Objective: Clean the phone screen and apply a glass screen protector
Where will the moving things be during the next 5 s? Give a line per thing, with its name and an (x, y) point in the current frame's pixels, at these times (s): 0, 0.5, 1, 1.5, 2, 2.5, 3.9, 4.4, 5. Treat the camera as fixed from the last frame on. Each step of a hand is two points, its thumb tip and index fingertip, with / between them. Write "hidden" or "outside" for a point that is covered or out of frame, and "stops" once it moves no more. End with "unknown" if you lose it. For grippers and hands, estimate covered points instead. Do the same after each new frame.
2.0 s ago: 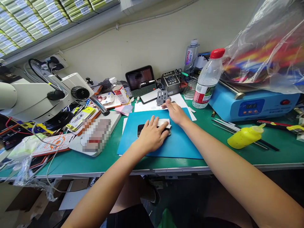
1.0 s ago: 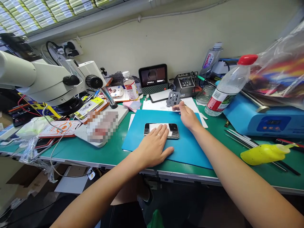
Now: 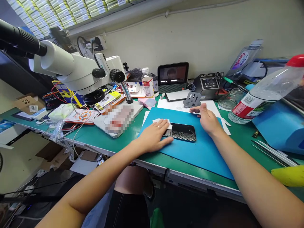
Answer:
white cleaning wipe: (162, 124) (190, 131) (166, 129) (184, 124) (179, 126) (183, 127) (171, 126) (177, 136) (187, 133)
left hand: (174, 140)/(171, 124) (211, 158)/(199, 132) (176, 151)/(174, 132) (201, 142)/(193, 126) (189, 141)/(188, 130) (187, 137)/(188, 129) (185, 144)/(178, 127) (194, 158)/(182, 133) (222, 167)/(194, 133)

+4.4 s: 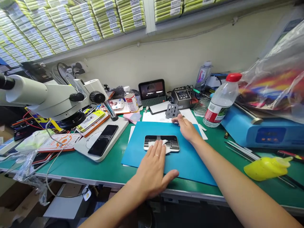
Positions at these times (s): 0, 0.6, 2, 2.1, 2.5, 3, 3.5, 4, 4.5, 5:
white cleaning wipe: (160, 146) (169, 141) (152, 141) (153, 141) (172, 141) (177, 141) (172, 138) (154, 142) (167, 137) (163, 142)
left hand: (177, 166)/(165, 143) (200, 171)/(176, 141) (169, 162)/(157, 140) (171, 159)/(157, 138) (209, 171)/(181, 141) (192, 161)/(176, 143) (183, 153)/(171, 137) (163, 162)/(156, 140) (181, 158)/(167, 135) (179, 166)/(166, 141)

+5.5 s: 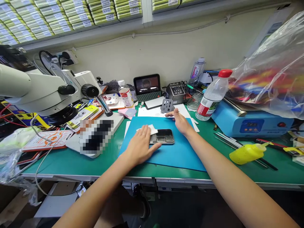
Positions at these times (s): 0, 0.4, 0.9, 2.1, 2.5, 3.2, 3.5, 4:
white cleaning wipe: (150, 130) (158, 139) (160, 130) (140, 131) (154, 134) (147, 137) (160, 131) (142, 135)
left hand: (162, 145)/(151, 128) (175, 162)/(161, 136) (169, 148)/(159, 130) (136, 120)/(141, 120) (142, 122)/(143, 129) (135, 114)/(143, 127) (133, 114)/(143, 126) (132, 114)/(142, 127)
right hand: (176, 108)/(164, 116) (176, 107)/(164, 116) (167, 112)/(164, 118) (138, 153)/(139, 128) (141, 155)/(148, 134) (128, 154)/(142, 135) (147, 145)/(159, 130) (124, 155)/(140, 134)

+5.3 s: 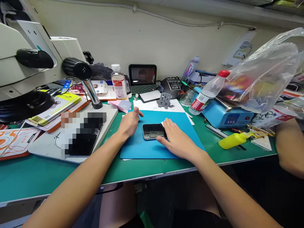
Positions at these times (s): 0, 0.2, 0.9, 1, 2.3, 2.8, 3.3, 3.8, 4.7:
white cleaning wipe: (164, 123) (157, 124) (159, 124) (151, 126) (181, 129) (187, 125) stops
smartphone with silver frame: (159, 132) (159, 132) (159, 132) (159, 132) (159, 132) (156, 131) (153, 118) (149, 117) (158, 125)
left hand: (135, 105)/(142, 119) (135, 106)/(143, 119) (134, 105)/(141, 119) (133, 105)/(142, 118) (137, 107)/(144, 115) (143, 111)/(145, 112) (160, 128)/(156, 108) (159, 131)/(154, 105) (165, 138)/(162, 107)
right hand: (154, 137)/(162, 121) (138, 138)/(150, 120) (142, 142)/(151, 122) (132, 147)/(143, 124) (173, 130)/(170, 121) (153, 140)/(146, 123) (157, 129)/(155, 106) (157, 122)/(147, 103) (163, 132)/(153, 108)

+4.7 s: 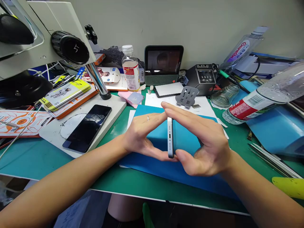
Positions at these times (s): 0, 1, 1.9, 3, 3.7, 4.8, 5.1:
smartphone with silver frame: (171, 137) (172, 141) (171, 141) (170, 142) (167, 143) (164, 138) (163, 138)
left hand: (177, 161)/(179, 113) (179, 165)/(180, 124) (176, 165)/(179, 120) (175, 160)/(179, 120) (175, 162)/(179, 122) (174, 160)/(176, 118) (172, 158)/(175, 119)
right hand: (175, 151)/(164, 113) (174, 157)/(163, 120) (174, 158)/(160, 118) (176, 161)/(164, 113) (174, 166)/(166, 114) (164, 167)/(165, 119) (164, 164)/(166, 119)

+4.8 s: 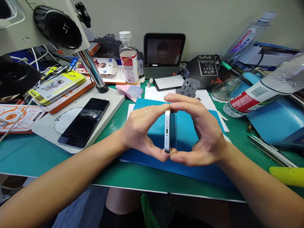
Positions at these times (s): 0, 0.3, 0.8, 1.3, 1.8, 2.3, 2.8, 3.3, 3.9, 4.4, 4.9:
white cleaning wipe: (227, 139) (227, 139) (227, 139) (227, 139) (227, 139) (227, 139) (227, 139) (227, 139) (227, 139) (224, 137) (185, 139)
smartphone with silver frame: (168, 131) (168, 130) (170, 128) (171, 122) (163, 108) (184, 131) (188, 135) (188, 138) (186, 140) (178, 146) (178, 146)
clear glass screen protector: (174, 131) (174, 131) (173, 129) (172, 125) (188, 104) (187, 95) (177, 101) (181, 111) (179, 114) stops
left hand: (178, 153)/(183, 108) (177, 152)/(181, 110) (177, 154)/(180, 109) (174, 144)/(177, 106) (168, 124)/(162, 102) (167, 142)/(169, 118) (168, 147)/(173, 121) (164, 146)/(171, 119) (165, 147)/(175, 120) (161, 148)/(170, 127) (160, 150)/(168, 132)
right hand: (168, 160)/(171, 109) (168, 157)/(173, 110) (167, 155)/(174, 109) (169, 148)/(179, 104) (195, 94)/(212, 73) (211, 85)/(222, 70) (195, 104)/(197, 81) (199, 122)/(198, 99) (209, 111)/(203, 107) (223, 136)/(221, 141) (177, 165)/(182, 134)

